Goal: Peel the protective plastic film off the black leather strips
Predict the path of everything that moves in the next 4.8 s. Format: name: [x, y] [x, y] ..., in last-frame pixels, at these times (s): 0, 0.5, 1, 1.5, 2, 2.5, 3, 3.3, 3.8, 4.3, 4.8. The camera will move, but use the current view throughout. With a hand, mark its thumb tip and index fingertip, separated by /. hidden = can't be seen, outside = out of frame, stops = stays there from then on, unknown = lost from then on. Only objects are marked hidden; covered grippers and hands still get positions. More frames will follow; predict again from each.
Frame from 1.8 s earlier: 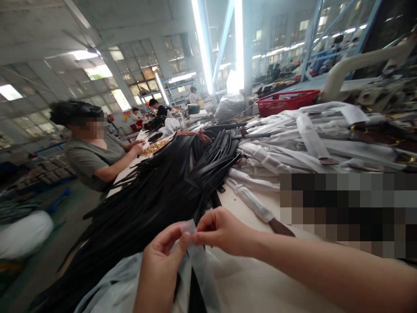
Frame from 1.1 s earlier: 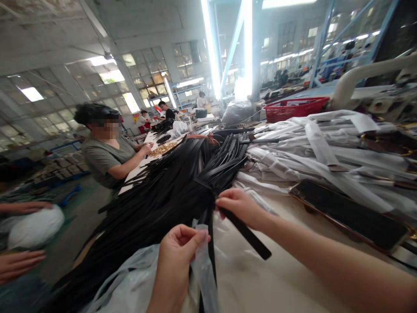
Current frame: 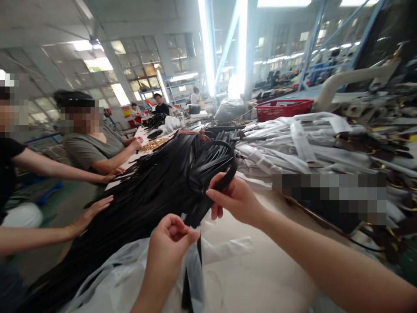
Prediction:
translucent plastic film sleeve: [194, 274] [194, 270] [196, 276] outside hidden hidden hidden hidden hidden hidden hidden
black leather strip: [225, 179] [225, 174] [206, 197] [221, 216] hidden hidden hidden hidden hidden hidden hidden
left hand: [198, 230]/[182, 229] [197, 230]/[181, 230] [205, 235]/[192, 227] [223, 278]/[200, 246] unknown
right hand: [207, 190]/[212, 190] [205, 194]/[210, 193] [193, 226]/[199, 224] [207, 220]/[195, 223] unknown

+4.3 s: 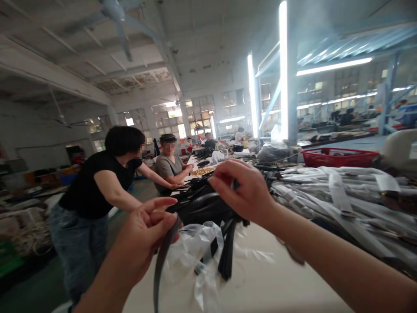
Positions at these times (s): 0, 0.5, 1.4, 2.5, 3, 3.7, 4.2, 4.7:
translucent plastic film sleeve: [160, 265] [160, 270] [173, 281] [224, 222] [221, 225] [217, 223] [215, 200] [215, 212]
black leather strip: [175, 228] [179, 225] [188, 231] [226, 220] [222, 224] [222, 218] [219, 199] [216, 212]
left hand: [182, 216]/[172, 202] [183, 222]/[173, 211] [198, 226]/[187, 216] [224, 223]/[223, 232] unknown
right hand: [211, 179]/[215, 182] [194, 220]/[188, 213] [194, 228]/[188, 226] [228, 222]/[222, 212] [223, 231]/[219, 222] [232, 216]/[232, 219] [237, 202]/[242, 209] [233, 213]/[242, 224]

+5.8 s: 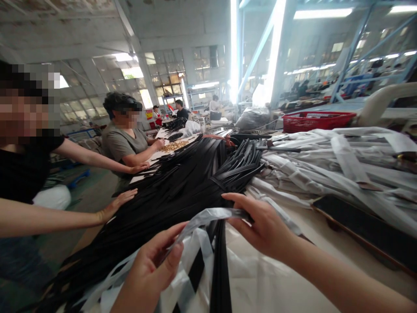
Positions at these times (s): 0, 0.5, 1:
translucent plastic film sleeve: [202, 217] [199, 220] [191, 216]
black leather strip: [222, 213] [219, 218] [206, 216]
left hand: [186, 243]/[185, 229] [177, 237]/[185, 231] [166, 229]/[176, 225]
right hand: [229, 218]/[223, 198] [230, 224]/[224, 204] [212, 179]/[200, 169]

